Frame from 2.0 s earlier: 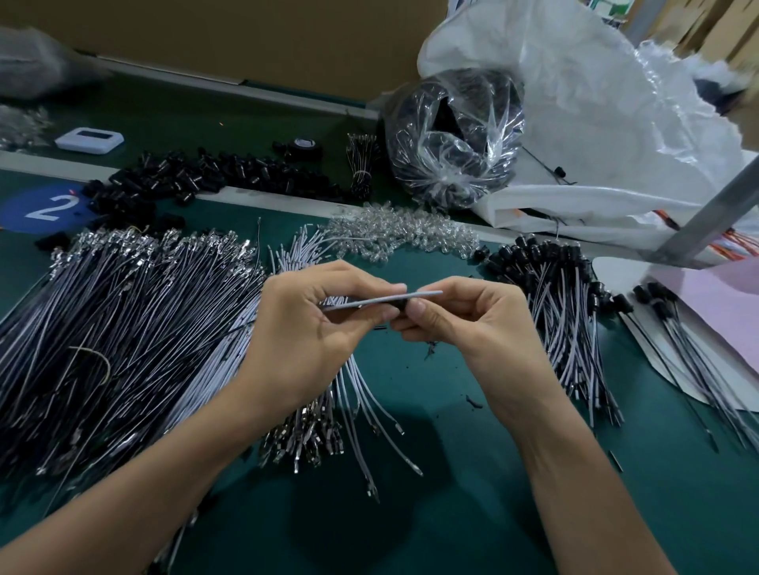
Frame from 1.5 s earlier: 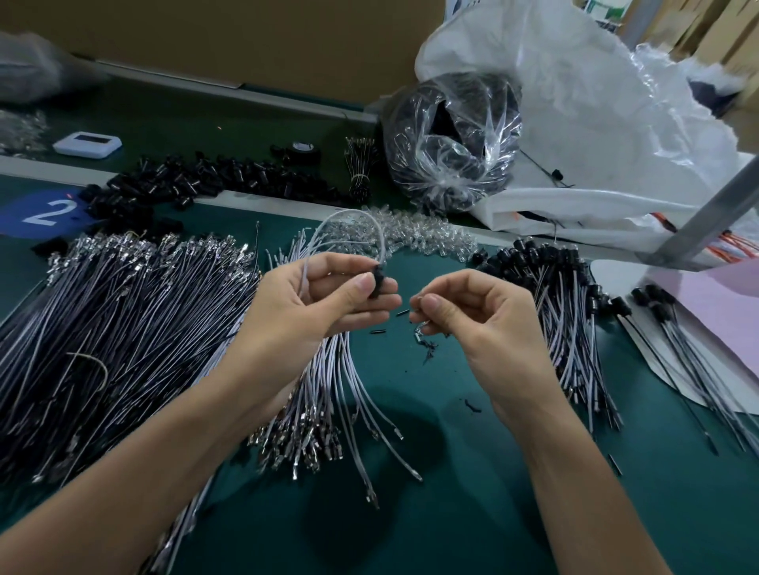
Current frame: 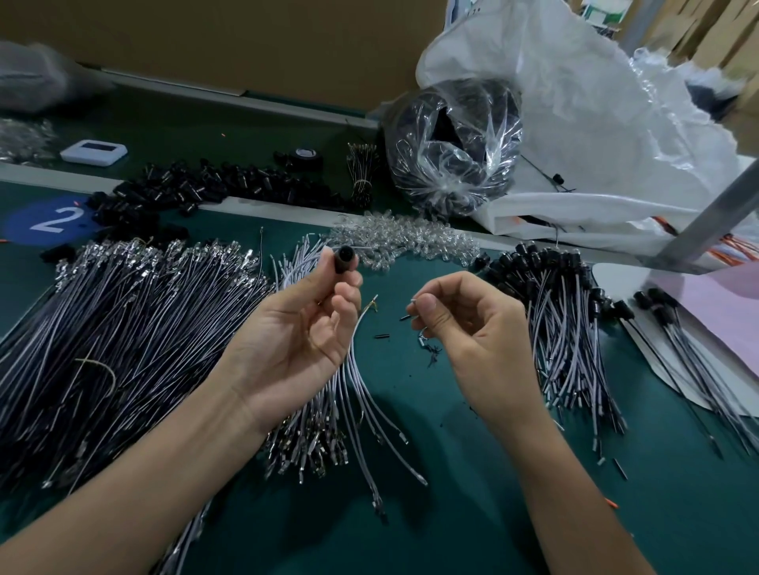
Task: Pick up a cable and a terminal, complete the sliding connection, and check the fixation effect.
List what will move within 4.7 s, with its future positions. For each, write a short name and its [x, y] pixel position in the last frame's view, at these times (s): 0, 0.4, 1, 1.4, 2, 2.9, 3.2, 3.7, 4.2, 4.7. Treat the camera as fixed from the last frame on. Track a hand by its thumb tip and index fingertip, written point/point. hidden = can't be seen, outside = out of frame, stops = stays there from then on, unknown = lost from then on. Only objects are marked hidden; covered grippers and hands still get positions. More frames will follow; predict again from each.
black plastic socket: [344, 257] [339, 263] [371, 285] [370, 279] [372, 280] [397, 304] [396, 302] [398, 306] [387, 309] [402, 328]
white cable with metal terminal: [323, 251] [274, 254] [295, 246] [289, 246] [289, 250] [349, 304] [348, 298] [352, 305] [457, 331] [477, 387]
left hand: [338, 260]/[357, 263] [329, 255]/[344, 267] [372, 286]/[388, 285] [366, 285]/[388, 274] [368, 283]/[387, 272] [409, 320]/[412, 293] [407, 318]/[410, 287] [408, 318]/[412, 284] [407, 328]/[397, 297] [412, 347]/[410, 317]
right hand: [415, 297]/[413, 305] [412, 299]/[412, 307] [401, 315]/[402, 313] [404, 321]/[402, 320] [407, 305]/[409, 308] [418, 297]/[410, 293] [422, 295]/[416, 294] [417, 297]/[412, 294] [398, 316]/[401, 311] [415, 345]/[409, 338]

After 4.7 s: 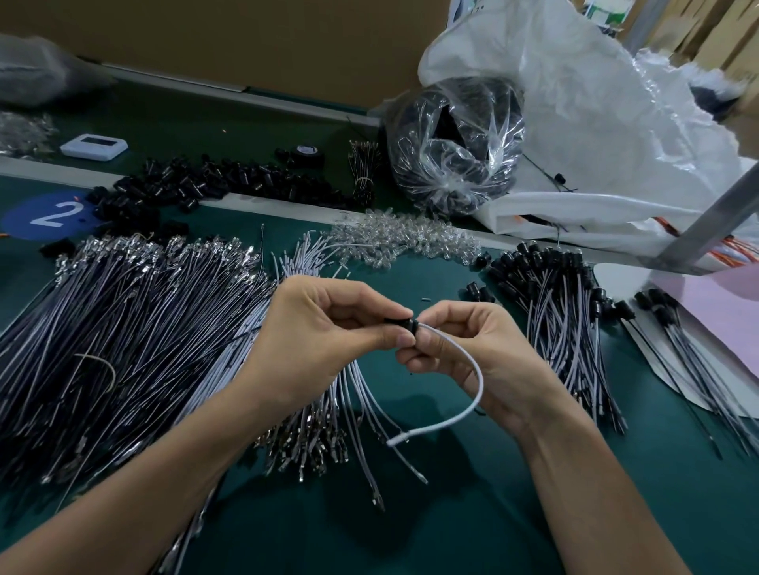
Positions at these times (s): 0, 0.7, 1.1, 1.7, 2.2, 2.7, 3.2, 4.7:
black plastic socket: [404, 326] [397, 307] [434, 288] [400, 316] [399, 304] [392, 308] [377, 289] [409, 296]
white cable with metal terminal: [479, 385] [408, 266] [464, 219] [399, 250] [387, 220] [354, 310] [400, 294] [406, 335]
left hand: [414, 345]/[413, 315] [397, 306]/[409, 301] [362, 286]/[369, 260] [366, 306]/[376, 278] [412, 327]/[417, 281] [393, 319]/[412, 284] [376, 293]/[390, 284] [420, 316]/[419, 268]
right hand: [417, 342]/[411, 335] [404, 306]/[407, 274] [418, 302]/[424, 289] [391, 324]/[394, 299] [402, 303]/[421, 276] [413, 305]/[409, 295] [453, 283]/[450, 298] [402, 312]/[407, 309]

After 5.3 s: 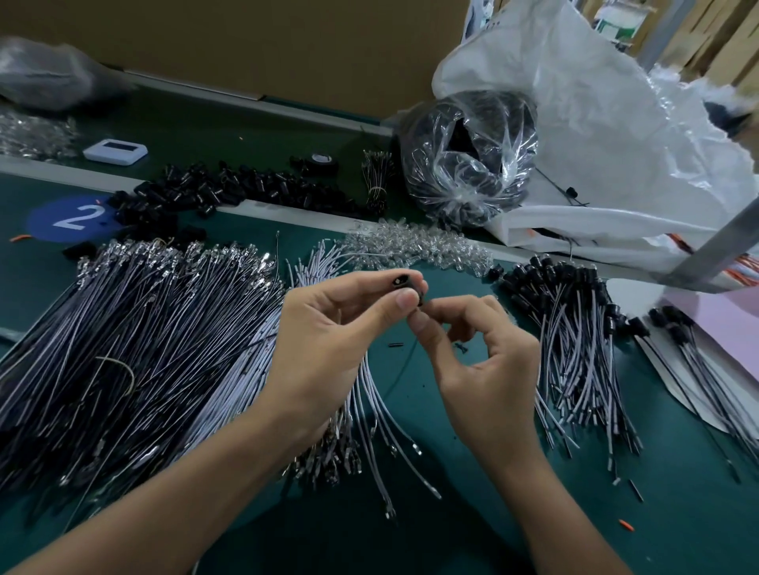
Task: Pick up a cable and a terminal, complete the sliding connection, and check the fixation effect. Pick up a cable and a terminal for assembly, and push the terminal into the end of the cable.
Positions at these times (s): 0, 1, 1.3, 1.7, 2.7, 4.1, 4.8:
black plastic socket: [402, 283] [424, 303] [425, 297] [400, 277] [133, 108] [423, 277] [420, 284]
white cable with metal terminal: [427, 320] [432, 380] [433, 372] [414, 340] [145, 249] [400, 362] [386, 358]
black cable with metal terminal: hidden hidden hidden hidden [281, 332] [587, 270] [583, 293]
left hand: [412, 302]/[419, 281] [438, 322]/[439, 293] [430, 314]/[442, 292] [405, 291]/[417, 271] [133, 118]/[161, 116] [428, 302]/[433, 280] [425, 309]/[433, 279]
right hand: [412, 312]/[414, 314] [408, 321]/[416, 314] [412, 325]/[411, 323] [394, 327]/[391, 326] [315, 315]/[288, 315] [454, 258]/[465, 247] [457, 263]/[465, 258]

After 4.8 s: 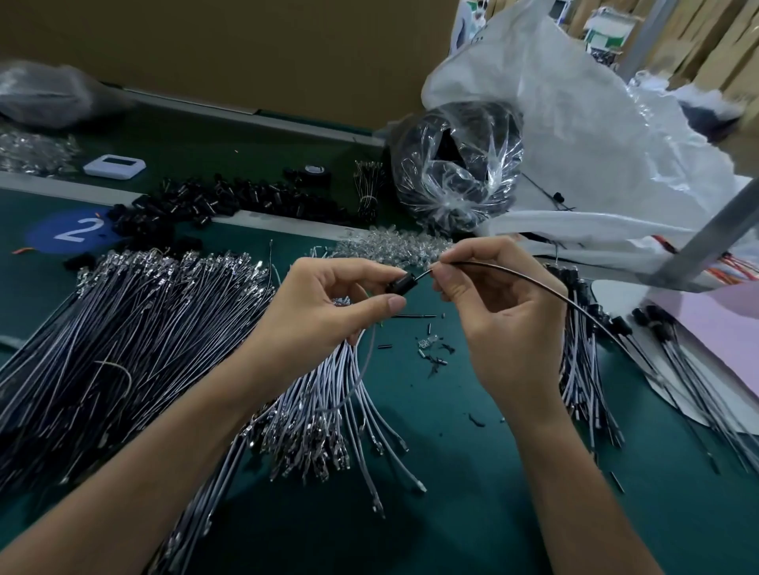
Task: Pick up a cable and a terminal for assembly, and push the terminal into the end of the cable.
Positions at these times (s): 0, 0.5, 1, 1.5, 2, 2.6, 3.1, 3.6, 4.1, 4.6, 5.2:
black plastic socket: [401, 286] [404, 294] [405, 296] [403, 305] [411, 305] [391, 274] [366, 241] [366, 235] [372, 259] [403, 273] [408, 278]
white cable with metal terminal: [370, 356] [372, 362] [378, 378] [377, 378] [376, 383] [376, 361] [370, 330] [375, 310] [378, 318] [388, 343] [411, 351]
black cable with metal terminal: [551, 290] [534, 312] [547, 290] [503, 298] [500, 246] [393, 236] [372, 282] [377, 309] [387, 332] [396, 355] [421, 356]
left hand: [406, 309]/[414, 280] [408, 314]/[418, 285] [411, 315]/[420, 283] [402, 325]/[414, 298] [409, 328]/[418, 300] [396, 292]/[394, 273] [366, 263]/[377, 251] [371, 252]/[374, 240] [387, 261]/[405, 262] [413, 289]/[432, 280] [416, 295]/[433, 274]
right hand: [436, 265]/[442, 260] [429, 284]/[424, 284] [437, 285]/[433, 277] [437, 294]/[433, 299] [434, 278]/[431, 288] [409, 293]/[410, 302] [368, 339]/[376, 350] [362, 330]/[360, 336] [374, 316]/[362, 322] [387, 309]/[376, 310] [391, 303]/[382, 307]

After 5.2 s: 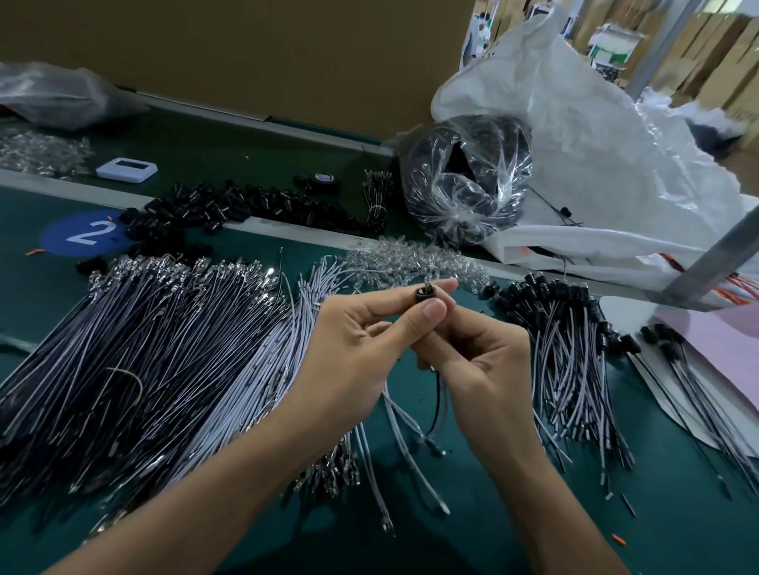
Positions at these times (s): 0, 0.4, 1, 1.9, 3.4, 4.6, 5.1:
black plastic socket: [426, 294] [409, 285] [402, 290] [415, 301] [407, 299] [399, 286] [395, 288]
white cable with metal terminal: [427, 368] [432, 367] [435, 363] [435, 386] [434, 359] hidden hidden
black cable with metal terminal: [438, 373] [446, 363] [448, 346] [444, 354] [441, 331] [425, 322] [421, 330]
left hand: [434, 312]/[451, 291] [420, 297]/[439, 292] [412, 300]/[428, 292] [428, 316]/[444, 300] [420, 310]/[436, 302] [419, 300]/[422, 287] [430, 309]/[418, 291]
right hand: [408, 318]/[398, 323] [411, 316]/[401, 326] [413, 320]/[409, 318] [409, 326]/[404, 327] [412, 323]/[410, 308] [398, 321]/[404, 323] [395, 318]/[415, 320]

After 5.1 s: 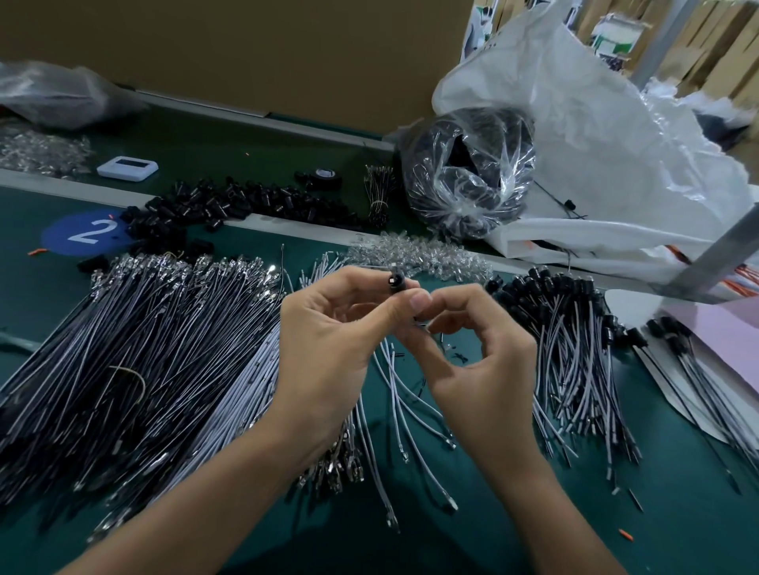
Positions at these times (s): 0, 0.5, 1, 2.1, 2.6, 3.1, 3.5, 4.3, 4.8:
black plastic socket: [396, 282] [387, 288] [409, 286] [411, 303] [412, 308] [412, 304] [412, 305] [411, 299] [405, 294]
white cable with metal terminal: hidden hidden [438, 325] [453, 326] [449, 327] [440, 329] [434, 336] [433, 343] [444, 312]
black cable with metal terminal: [423, 325] [411, 352] [435, 317] [439, 337] [438, 334] [436, 329] [433, 339] [437, 340] [442, 327]
left hand: [432, 303]/[420, 285] [428, 300]/[392, 297] [430, 305]/[430, 276] [424, 320]/[432, 301] [427, 320]/[427, 305] [423, 315]/[432, 304] [425, 317]/[431, 302] [427, 312]/[430, 296] [419, 305]/[421, 287]
right hand: [398, 314]/[418, 315] [397, 315]/[397, 324] [427, 304]/[417, 305] [446, 302]/[436, 322] [447, 306]/[441, 325] [444, 303]/[437, 324] [440, 307]/[433, 328] [439, 307]/[435, 326] [443, 300]/[429, 299]

